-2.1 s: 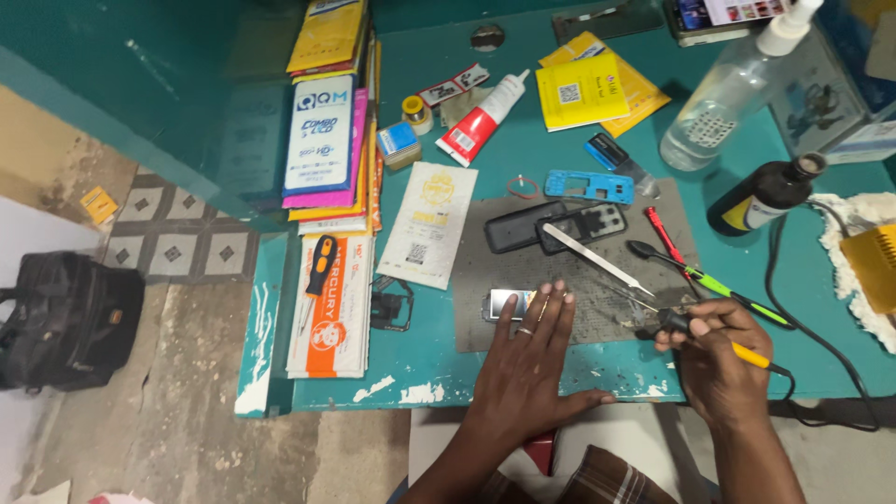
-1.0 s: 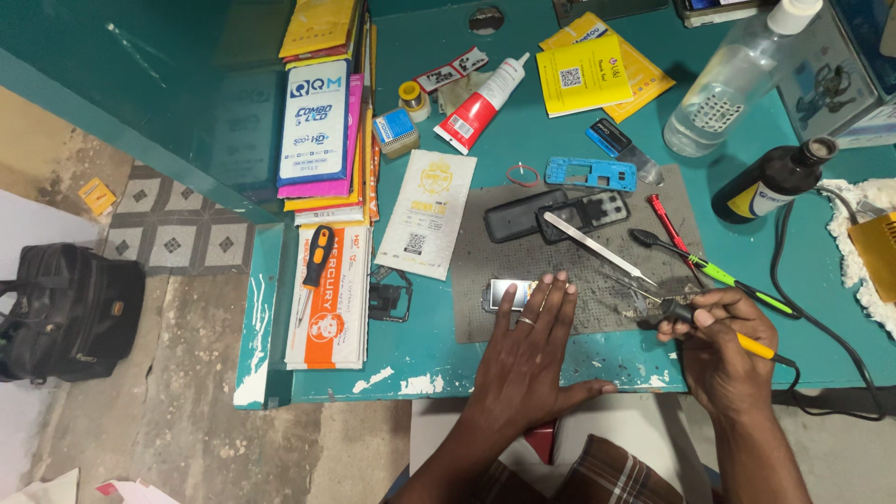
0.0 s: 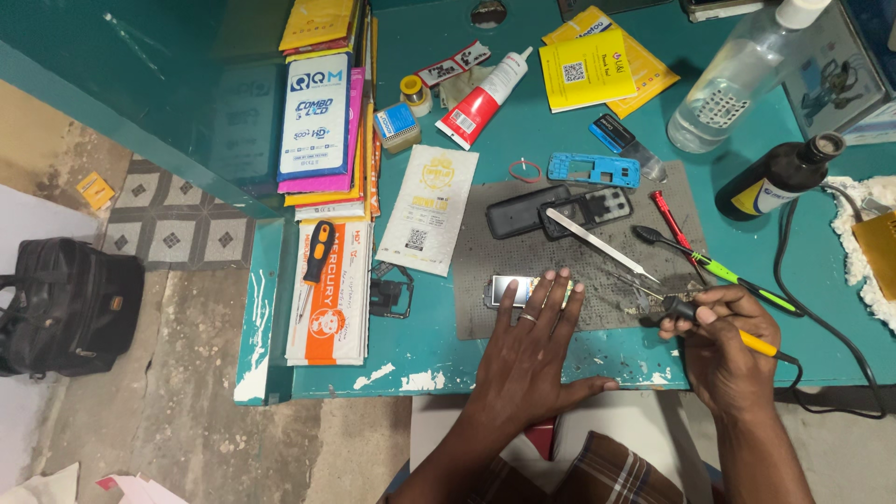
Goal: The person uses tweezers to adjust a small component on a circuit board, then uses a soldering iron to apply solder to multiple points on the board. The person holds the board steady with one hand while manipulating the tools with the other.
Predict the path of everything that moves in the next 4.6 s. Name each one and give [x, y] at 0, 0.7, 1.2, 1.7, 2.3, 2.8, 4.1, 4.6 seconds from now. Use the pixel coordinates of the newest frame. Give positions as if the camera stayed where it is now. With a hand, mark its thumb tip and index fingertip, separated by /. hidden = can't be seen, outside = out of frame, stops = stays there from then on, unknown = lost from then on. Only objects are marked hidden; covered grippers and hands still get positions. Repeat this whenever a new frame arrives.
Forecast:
left hand: [615, 390]/[573, 287] [614, 391]/[573, 287] [615, 390]/[572, 286] [563, 329]/[541, 254] [539, 312]/[521, 249] [539, 313]/[520, 247] [539, 314]/[538, 263] [534, 319]/[538, 260]

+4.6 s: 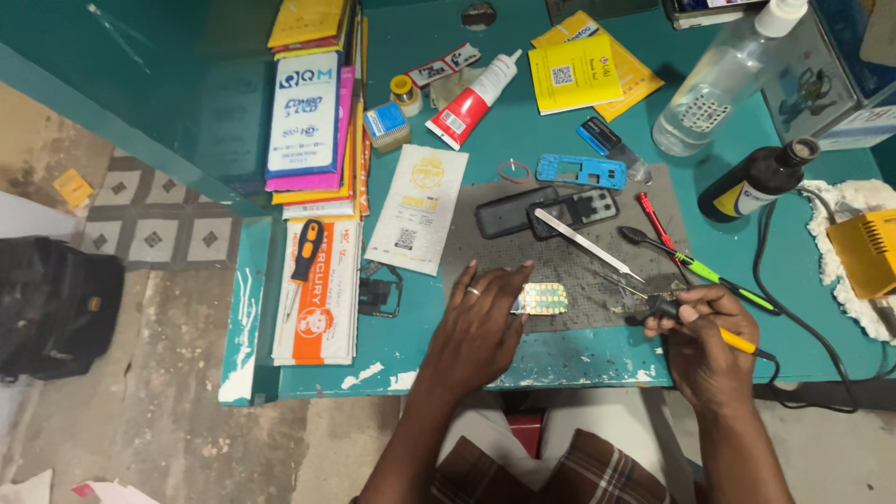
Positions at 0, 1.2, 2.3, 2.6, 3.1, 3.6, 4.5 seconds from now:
green phone circuit board with screen: [525, 298] [521, 302] [505, 296] [463, 281] [468, 286] [481, 295] [512, 317]
yellow-handled soldering iron: [683, 315] [682, 318] [673, 329] [669, 321] [668, 320] [667, 319] [625, 347]
left hand: [522, 318]/[526, 261] [521, 325]/[452, 271] [510, 312]/[506, 270] [473, 286]/[473, 258] [478, 292]/[487, 276] [499, 304]/[495, 269] [525, 338]/[489, 261]
right hand: [687, 309]/[684, 297] [684, 313]/[680, 304] [673, 320]/[671, 311] [668, 313]/[669, 302] [669, 312]/[669, 302] [668, 311]/[668, 301] [616, 342]/[622, 336]

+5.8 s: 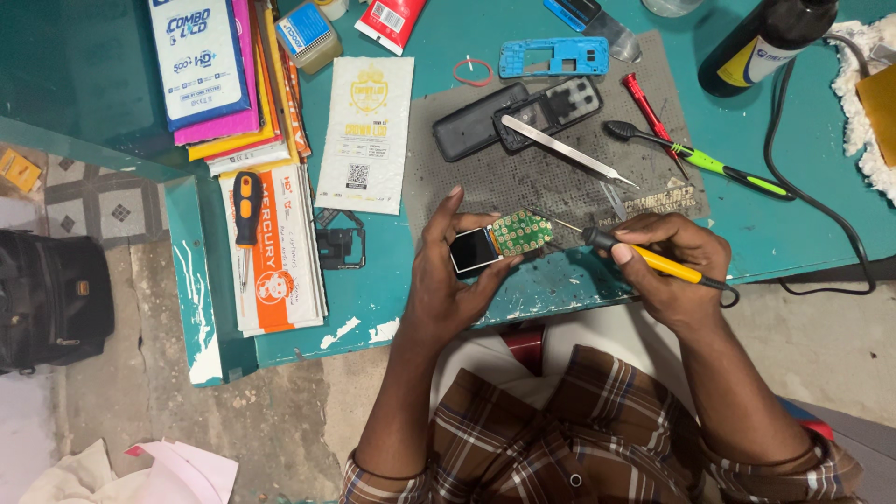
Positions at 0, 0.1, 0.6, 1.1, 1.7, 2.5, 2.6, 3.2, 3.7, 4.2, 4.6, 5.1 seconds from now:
green phone circuit board with screen: [498, 242] [498, 241] [498, 238] [497, 238] [497, 237] [509, 244] [509, 244] [515, 247] [517, 249] [517, 247] stops
yellow-handled soldering iron: [630, 251] [629, 251] [631, 255] [632, 258] [633, 266] [637, 270] [637, 271] [635, 269] [635, 255] [633, 251] [637, 250] [649, 243]
left hand: [516, 259]/[454, 187] [515, 260]/[453, 189] [515, 256]/[445, 183] [514, 254]/[440, 183] [515, 255]/[434, 182] [526, 267]/[450, 183] [528, 269]/[453, 182] [532, 273]/[460, 181] [530, 274]/[463, 178] [531, 268]/[465, 179] stops
right hand: [617, 248]/[625, 239] [617, 248]/[625, 240] [623, 251]/[632, 244] [618, 257]/[630, 251] [621, 264]/[633, 259] [624, 268]/[636, 263] [622, 268]/[635, 263] [622, 268]/[634, 264] [623, 251]/[638, 251] [623, 249]/[636, 247] [631, 249]/[640, 245] [644, 237]/[648, 238]

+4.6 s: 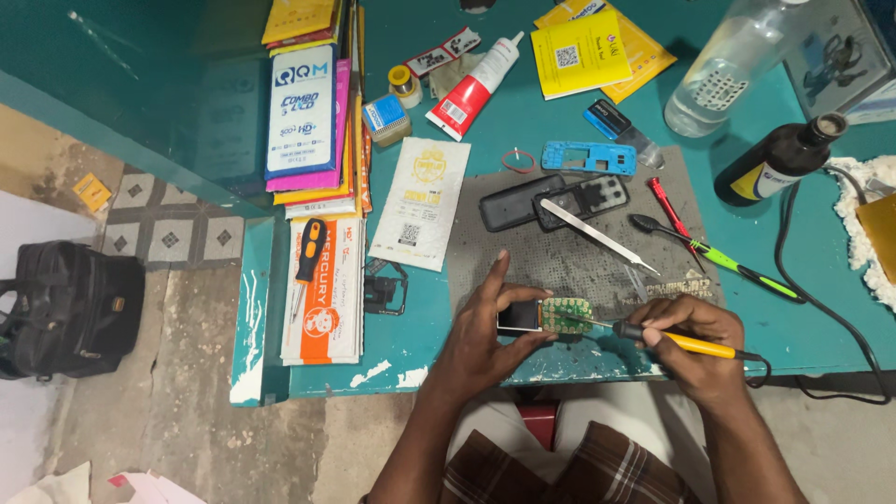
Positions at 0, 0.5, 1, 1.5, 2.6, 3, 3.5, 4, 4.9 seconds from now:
yellow-handled soldering iron: [654, 336] [667, 330] [669, 326] [664, 327] [665, 326] [665, 327] [666, 326] [679, 336] [654, 343]
left hand: [553, 338]/[498, 248] [554, 336]/[497, 248] [555, 335]/[498, 247] [554, 336]/[498, 252] [553, 335]/[494, 250] [552, 334]/[494, 250] [552, 335]/[492, 250] [542, 334]/[470, 248] [549, 345]/[492, 257]
right hand: [648, 335]/[658, 332] [661, 325]/[666, 325] [663, 319]/[667, 318] [659, 318]/[662, 317] [659, 318]/[663, 317] [659, 319]/[663, 318] [663, 318]/[664, 315] [677, 331]/[682, 313] [641, 339]/[658, 325]

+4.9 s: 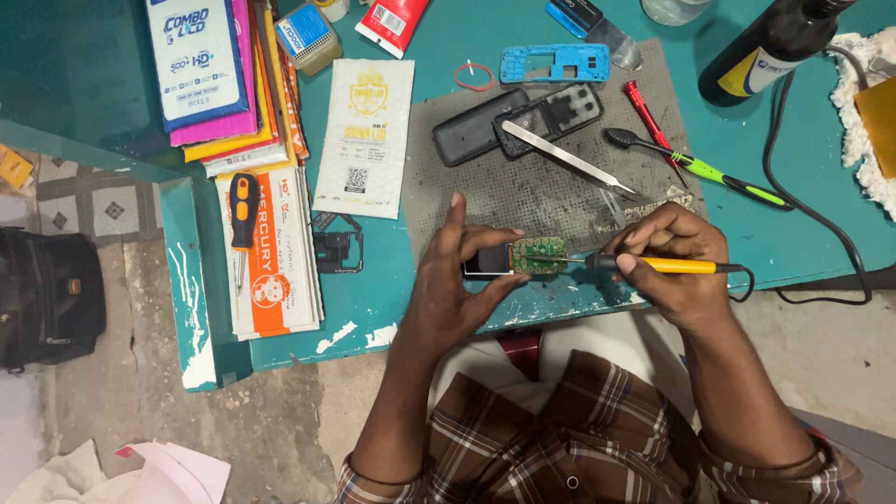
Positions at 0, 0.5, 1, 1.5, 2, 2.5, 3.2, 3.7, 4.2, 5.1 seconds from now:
yellow-handled soldering iron: [634, 263] [633, 263] [635, 267] [637, 262] [633, 267] [634, 272] [637, 272] [650, 271] [652, 266] [644, 259]
left hand: [527, 278]/[456, 193] [527, 279]/[459, 195] [530, 279]/[461, 192] [530, 278]/[464, 190] [530, 280]/[464, 191] [527, 277]/[449, 189] [527, 276]/[445, 188] [525, 278]/[436, 189] [525, 277]/[439, 192] [529, 280]/[454, 192]
right hand: [621, 260]/[638, 244] [621, 257]/[639, 243] [621, 264]/[640, 248] [625, 259]/[645, 243] [619, 263]/[640, 249] [622, 268]/[639, 253] [625, 267]/[643, 253] [638, 265]/[657, 249] [644, 258]/[660, 248] [635, 251]/[655, 239]

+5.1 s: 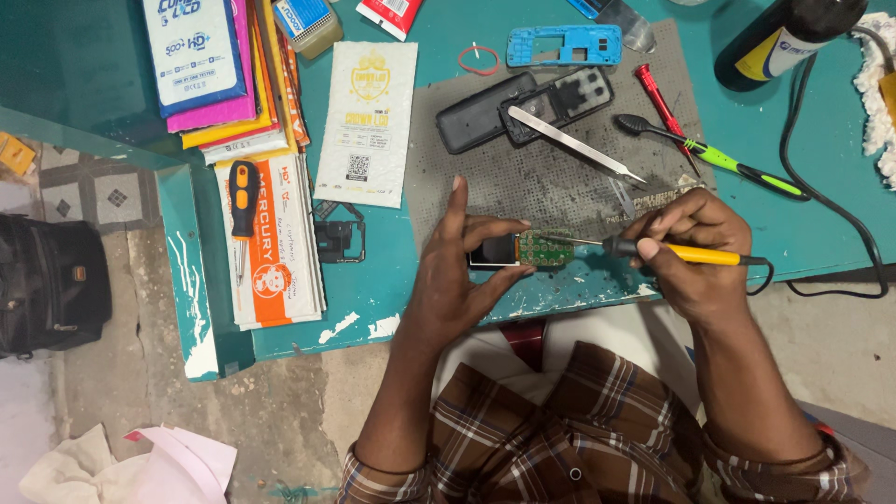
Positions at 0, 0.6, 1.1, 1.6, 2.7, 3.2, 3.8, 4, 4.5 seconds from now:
green phone circuit board with screen: [519, 249] [525, 252] [520, 251] [518, 251] [515, 249] [506, 223] [499, 225] stops
yellow-handled soldering iron: [652, 249] [641, 254] [647, 252] [659, 248] [652, 245] [692, 227] [686, 220] stops
left hand: [534, 270]/[459, 180] [535, 274]/[468, 175] [534, 272]/[455, 176] [534, 274]/[442, 173] [531, 273]/[441, 174] [522, 242]/[512, 200] [589, 293]/[543, 199] stops
right hand: [643, 241]/[663, 229] [627, 250]/[651, 235] [637, 244]/[659, 232] [653, 239]/[671, 230] [644, 237]/[662, 224] [701, 217]/[702, 213] [694, 207]/[695, 211] stops

